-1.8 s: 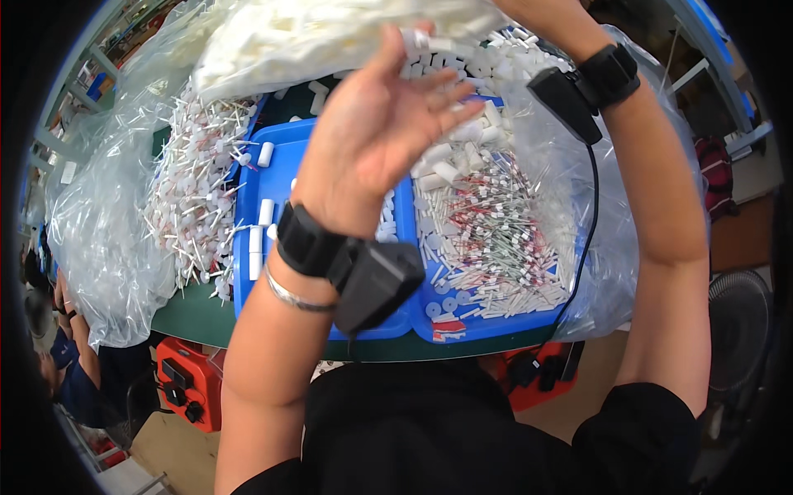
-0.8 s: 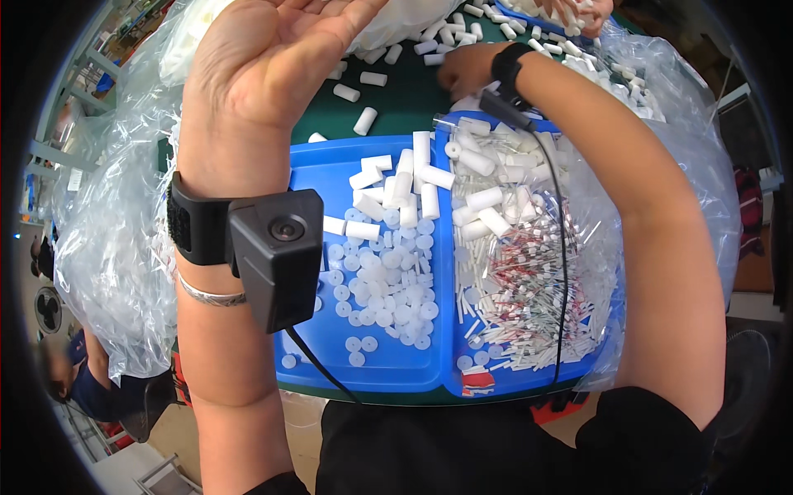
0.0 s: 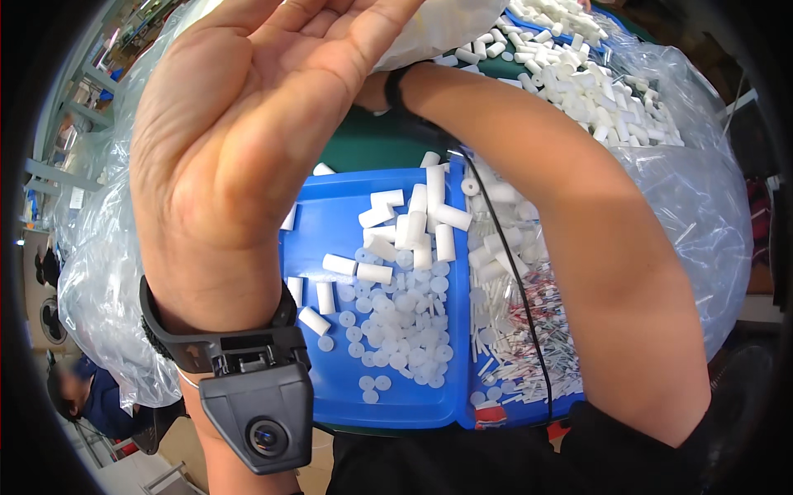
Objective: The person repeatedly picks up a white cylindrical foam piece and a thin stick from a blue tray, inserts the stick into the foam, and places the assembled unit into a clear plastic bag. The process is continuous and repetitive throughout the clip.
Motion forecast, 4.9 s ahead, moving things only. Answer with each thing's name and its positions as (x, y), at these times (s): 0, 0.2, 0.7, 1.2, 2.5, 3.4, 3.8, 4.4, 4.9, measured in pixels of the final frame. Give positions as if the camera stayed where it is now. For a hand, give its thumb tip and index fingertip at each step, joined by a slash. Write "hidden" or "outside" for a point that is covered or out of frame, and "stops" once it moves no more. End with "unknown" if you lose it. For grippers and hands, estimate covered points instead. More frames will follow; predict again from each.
large clear bag of white foam cylinders: (428, 27) (507, 23) outside (378, 21) (305, 54) (516, 183) (510, 198) (366, 249) (366, 249)
thin white stick with translucent disc: hidden hidden outside (473, 42) hidden (499, 119) (472, 188) (420, 306) (381, 385)
left hand: outside outside (329, 0)/outside (392, 23)/(446, 31) (261, 81)/(298, 80) (441, 115)/(473, 122) (415, 102)/(445, 111) (337, 148)/(386, 142) (335, 371)/(373, 376)
right hand: (365, 124)/(344, 108) (478, 86)/(462, 67) (581, 134)/(553, 114) (600, 132)/(598, 133) outside (562, 200)/(563, 179) (498, 207)/(503, 163) (541, 176)/(538, 160) (456, 178)/(484, 144)

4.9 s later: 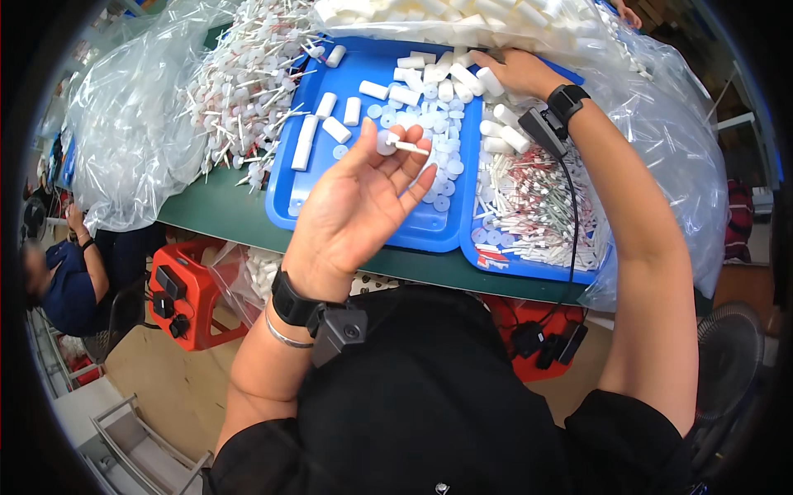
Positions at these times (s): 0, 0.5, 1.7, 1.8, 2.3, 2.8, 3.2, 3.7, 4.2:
thin white stick with translucent disc: (404, 146) (401, 188) (409, 193) (411, 197) (416, 203) (416, 205) (413, 203) (445, 213) (431, 236)
white foam cylinder: hidden hidden (450, 138) (450, 138) (450, 138) (451, 141) (432, 177) (440, 215) (431, 236)
left hand: (364, 121)/(399, 133) (362, 165)/(393, 173) (371, 176)/(399, 166) (370, 177)/(398, 169) (378, 183)/(403, 175) (378, 188)/(406, 178) (372, 184)/(403, 174) (418, 208)/(434, 190) (422, 231)/(431, 203)
right hand: (471, 59)/(493, 54) (458, 81)/(461, 61) (624, 425)/(661, 399) (571, 208)/(584, 185) (501, 186)/(498, 172) (459, 154)/(462, 141) (455, 197)/(439, 169) (454, 230)/(459, 217) (549, 191)/(547, 179)

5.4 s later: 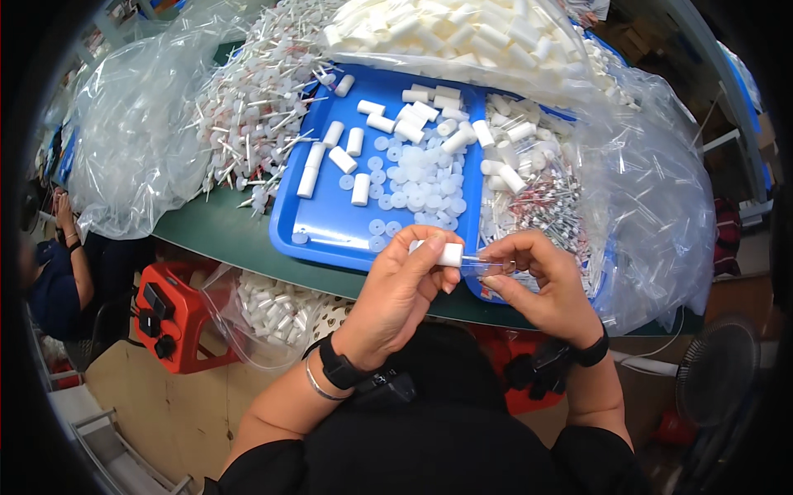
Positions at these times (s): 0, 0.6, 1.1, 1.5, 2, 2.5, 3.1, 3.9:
white foam cylinder: (441, 254) (435, 259) (443, 286) (449, 276) (434, 280) (428, 275) (427, 260) (432, 282)
small clear tube: (486, 262) (469, 258) hidden hidden hidden hidden hidden hidden
left hand: (433, 234)/(443, 236) (441, 258)/(446, 248) (459, 286)/(471, 252) (426, 246)/(461, 230) (420, 251)/(457, 236) (410, 251)/(452, 240) (393, 243)/(433, 224) (415, 247)/(465, 248)
right hand: (489, 284)/(491, 250) (473, 282)/(476, 258) (454, 295)/(450, 275) (446, 285)/(450, 261) (434, 289)/(440, 268) (425, 289)/(421, 257) (427, 271)/(420, 262) (440, 278)/(435, 295)

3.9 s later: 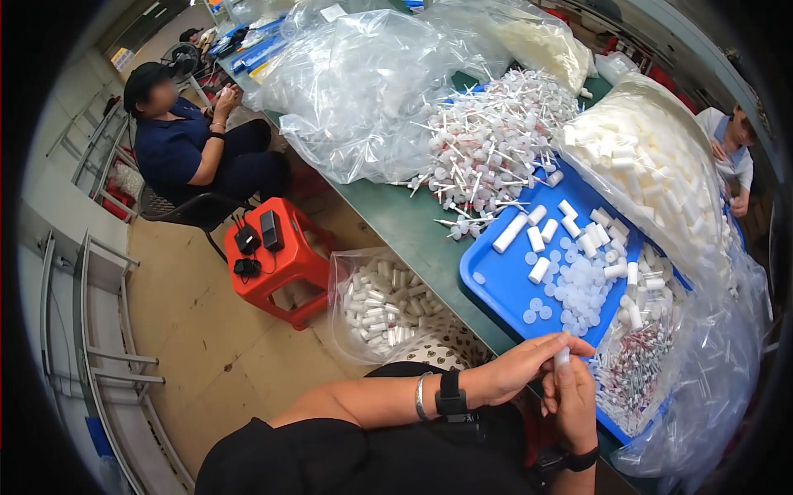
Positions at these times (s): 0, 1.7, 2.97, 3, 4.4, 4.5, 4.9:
small translucent disc: (529, 317) (529, 317) (558, 347) stops
thin white stick with red wire: hidden (611, 369) (582, 366) (582, 367) (573, 363) stops
left hand: (567, 331)/(591, 349) (506, 315)/(513, 300) (555, 340)/(567, 335) (555, 341)/(567, 335) (563, 333)/(569, 340) stops
right hand: (566, 362)/(552, 373) (615, 374)/(616, 366) (587, 376)/(592, 369) (587, 376)/(593, 370) (610, 368)/(609, 361) (603, 370)/(602, 362) (595, 373)/(595, 367)

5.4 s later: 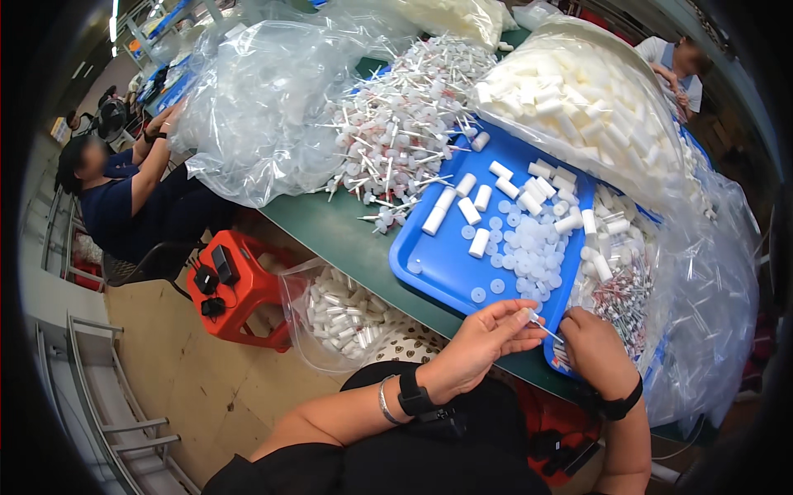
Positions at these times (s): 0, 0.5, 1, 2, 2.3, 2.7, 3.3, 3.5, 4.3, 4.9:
small translucent disc: (527, 314) (524, 307) (529, 306) (529, 310) (539, 312) (531, 319) (520, 329) (512, 333) (511, 328) (507, 325)
thin white stick with red wire: (545, 328) (543, 321) (547, 322) (543, 331) (552, 332) (542, 349) (526, 348) (526, 351) (530, 341) (529, 332)
white foam cylinder: hidden hidden hidden (601, 265) (571, 308) (542, 346) (525, 345) (521, 347) (525, 337) (524, 331)
small clear tube: hidden hidden hidden hidden hidden hidden hidden hidden (661, 319) (555, 346)
left hand: (522, 311)/(536, 308) (516, 305)/(530, 299) (521, 301)/(533, 296) (521, 308)/(534, 303) (533, 309)/(552, 303) (528, 328)/(542, 322) (525, 343)/(530, 320) (523, 332)/(527, 333) (528, 327)/(533, 329) (526, 322)/(530, 321)
right hand: (570, 338)/(567, 330) (574, 332)/(573, 326) (567, 340)/(570, 334) (602, 277)/(610, 257) (579, 323)/(577, 305) (550, 344)/(542, 337) (580, 345)/(582, 337) (664, 322)/(667, 308) (647, 332)/(656, 312) (542, 359)/(552, 336)

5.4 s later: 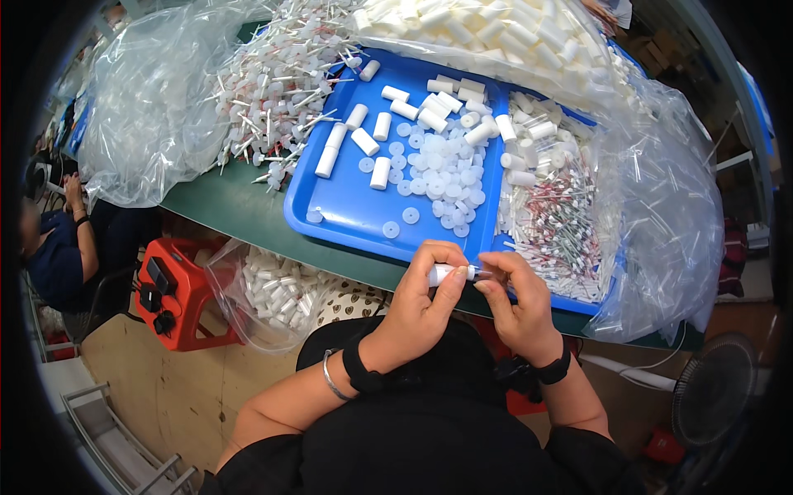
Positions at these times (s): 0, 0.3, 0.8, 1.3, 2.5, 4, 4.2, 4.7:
white foam cylinder: (451, 273) (462, 291) (445, 279) (442, 272) (437, 266) hidden hidden hidden
small translucent disc: (390, 229) (390, 229) (390, 229) (390, 229) (390, 229) (390, 229) (406, 237) (452, 262)
thin white stick with red wire: hidden hidden hidden hidden hidden hidden (588, 241) (526, 255)
left hand: (461, 279)/(463, 260) (481, 299)/(496, 258) (440, 259)/(466, 234) (428, 252)/(456, 222) (404, 242)/(448, 221) (393, 232)/(387, 214) (394, 232)/(379, 220) (442, 253)/(458, 248)
right hand: (479, 285)/(484, 260) (464, 302)/(462, 282) (447, 288)/(449, 269) (439, 284)/(440, 261) (429, 280)/(438, 257) (571, 260)/(574, 255) (588, 249)/(588, 244) (541, 252)/(531, 245)

